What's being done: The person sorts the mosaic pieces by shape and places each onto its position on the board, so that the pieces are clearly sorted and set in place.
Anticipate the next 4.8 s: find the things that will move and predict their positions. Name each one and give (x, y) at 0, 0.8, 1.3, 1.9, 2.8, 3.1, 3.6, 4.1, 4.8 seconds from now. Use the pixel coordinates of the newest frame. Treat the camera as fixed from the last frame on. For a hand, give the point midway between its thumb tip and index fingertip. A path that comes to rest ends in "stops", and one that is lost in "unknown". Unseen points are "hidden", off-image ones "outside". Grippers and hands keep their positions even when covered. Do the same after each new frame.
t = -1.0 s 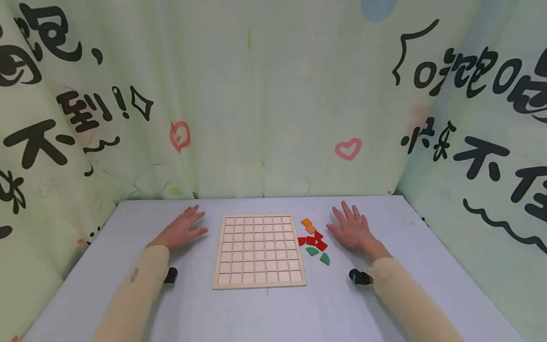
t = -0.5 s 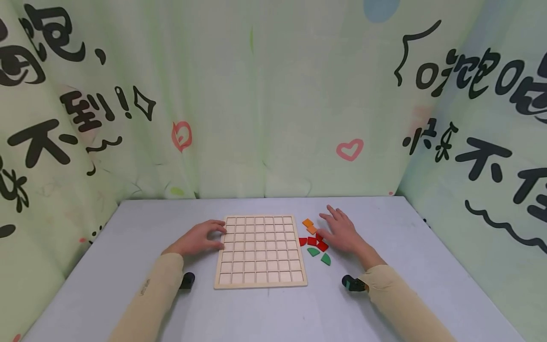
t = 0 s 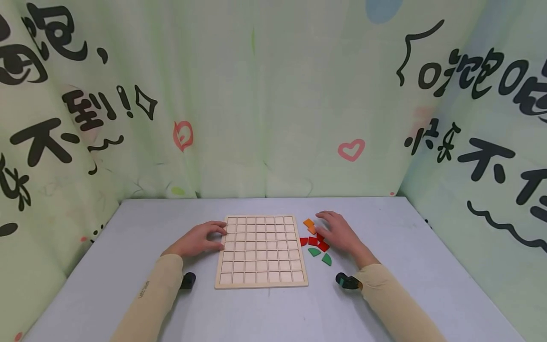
red square tile: (324, 247) (324, 247) (324, 247) (324, 247) (322, 245) (322, 244) (324, 244) (322, 237) (294, 231)
right hand: (322, 221) (318, 224) (323, 229) (327, 237) (328, 244) (329, 243) (329, 243) (325, 235) (299, 230)

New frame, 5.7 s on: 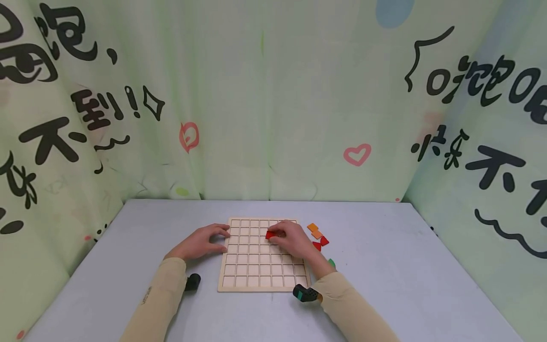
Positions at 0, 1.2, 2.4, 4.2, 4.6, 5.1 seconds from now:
red square tile: (269, 235) (255, 239) stops
right hand: (276, 233) (263, 237) (263, 237) (317, 215) (323, 219) (317, 223)

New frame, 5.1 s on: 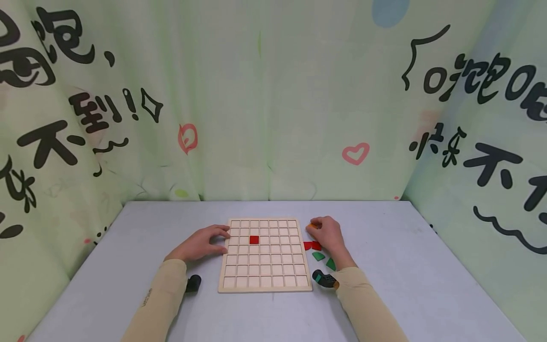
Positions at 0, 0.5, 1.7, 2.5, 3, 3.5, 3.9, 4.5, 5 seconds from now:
orange square tile: (312, 226) (312, 225) (308, 224) (290, 226) (280, 231) (272, 236) (267, 239) stops
right hand: (316, 223) (316, 223) (313, 220) (296, 226) (287, 229) (279, 234) (275, 236) stops

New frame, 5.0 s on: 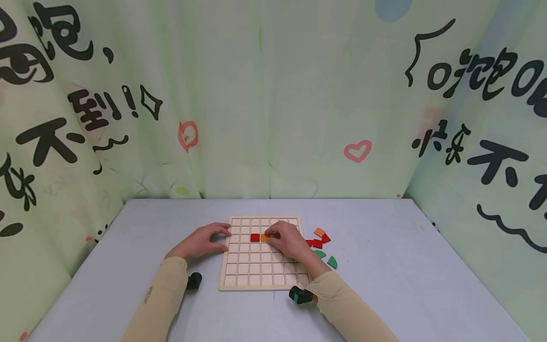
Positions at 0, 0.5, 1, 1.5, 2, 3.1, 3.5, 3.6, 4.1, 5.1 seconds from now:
right hand: (274, 235) (274, 235) (274, 235) (274, 235) (281, 231) (329, 227) (328, 230) (327, 230) (324, 230) (320, 228)

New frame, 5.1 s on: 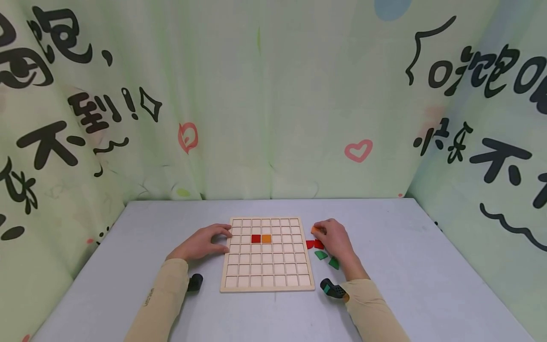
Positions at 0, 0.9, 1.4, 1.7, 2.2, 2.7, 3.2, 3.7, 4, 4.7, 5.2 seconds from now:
light orange square tile: (315, 230) (305, 226) (297, 229) (292, 233) (282, 237) (279, 238) stops
right hand: (321, 228) (310, 225) (303, 227) (297, 231) (288, 235) (284, 236) (283, 236) (284, 236) (284, 236) (288, 235) (302, 232)

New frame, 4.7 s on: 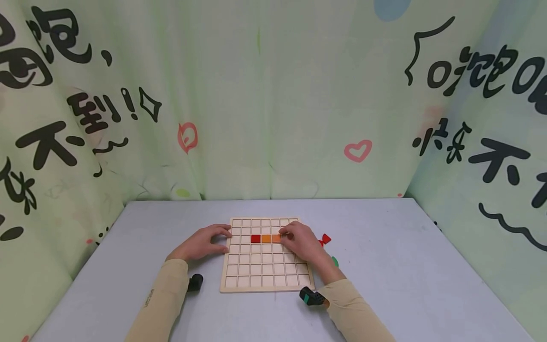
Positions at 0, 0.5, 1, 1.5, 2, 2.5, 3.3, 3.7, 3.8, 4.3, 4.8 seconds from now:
right hand: (288, 235) (302, 232) (320, 235) (331, 244) (337, 252) (337, 257) (334, 249) (330, 244) stops

